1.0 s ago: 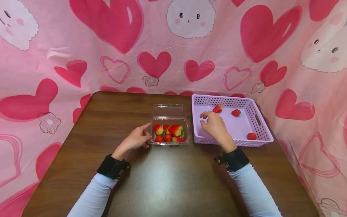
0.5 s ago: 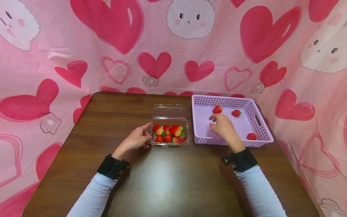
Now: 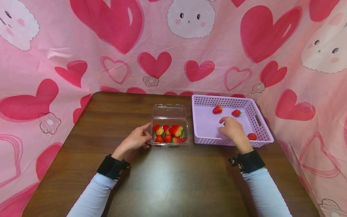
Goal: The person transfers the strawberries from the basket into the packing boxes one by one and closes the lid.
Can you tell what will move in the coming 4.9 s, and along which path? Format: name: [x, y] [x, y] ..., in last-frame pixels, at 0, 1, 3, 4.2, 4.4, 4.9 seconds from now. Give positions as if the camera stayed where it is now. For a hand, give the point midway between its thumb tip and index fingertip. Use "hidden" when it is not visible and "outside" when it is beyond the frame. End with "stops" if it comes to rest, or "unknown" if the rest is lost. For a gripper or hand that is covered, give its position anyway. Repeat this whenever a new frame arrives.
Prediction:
red strawberry: [252, 137] hidden hidden hidden hidden [234, 127]
right hand: [221, 126] [238, 133] unknown

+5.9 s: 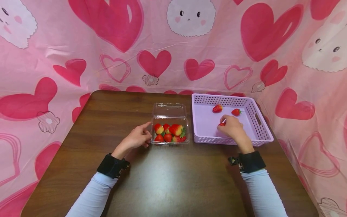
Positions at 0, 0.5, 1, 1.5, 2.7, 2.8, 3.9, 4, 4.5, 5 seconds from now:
red strawberry: [222, 125] [218, 125] [214, 125] [211, 124] [200, 125] [198, 125] [184, 129] [182, 129] [175, 133] [170, 136]
right hand: [221, 125] [217, 126] [213, 126] [210, 125] [198, 126] [196, 126] [180, 129] [178, 130] [171, 133] [166, 138]

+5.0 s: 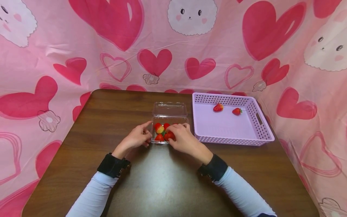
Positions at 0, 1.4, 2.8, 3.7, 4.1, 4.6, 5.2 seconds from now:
red strawberry: [170, 136] [166, 130] stops
right hand: [167, 137] [162, 131] [161, 134] [167, 134] [170, 129] [177, 123] [188, 116]

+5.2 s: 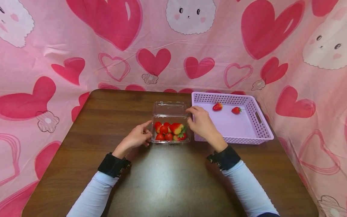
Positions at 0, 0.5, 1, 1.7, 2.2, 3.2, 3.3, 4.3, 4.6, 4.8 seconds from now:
right hand: [188, 115] [196, 112] [201, 111] [203, 107] [204, 105] [206, 102] [206, 102] [211, 103] stops

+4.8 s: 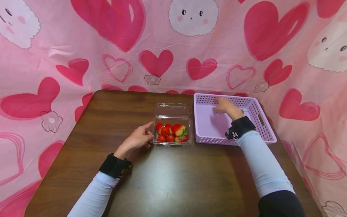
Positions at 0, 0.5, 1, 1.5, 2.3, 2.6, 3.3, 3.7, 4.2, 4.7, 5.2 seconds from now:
red strawberry with yellowish top: hidden hidden hidden [217, 110] [216, 115] [216, 115] [216, 116] [215, 116] [214, 115] [213, 114] [211, 114]
right hand: [215, 106] [216, 105] [215, 107] [216, 110] [218, 115] [217, 116] [218, 116] [217, 116] [216, 116] [215, 116] [213, 116]

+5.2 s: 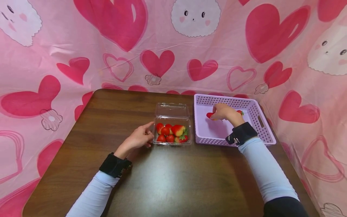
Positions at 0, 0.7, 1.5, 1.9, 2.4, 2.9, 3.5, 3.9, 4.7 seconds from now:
red strawberry with yellowish top: [211, 115] [207, 114] [201, 111] [198, 111] [192, 112] [187, 114] [181, 118] [179, 121] [178, 124]
right hand: [213, 117] [209, 117] [203, 113] [200, 113] [194, 114] [189, 116] [183, 120] [181, 122] [179, 124]

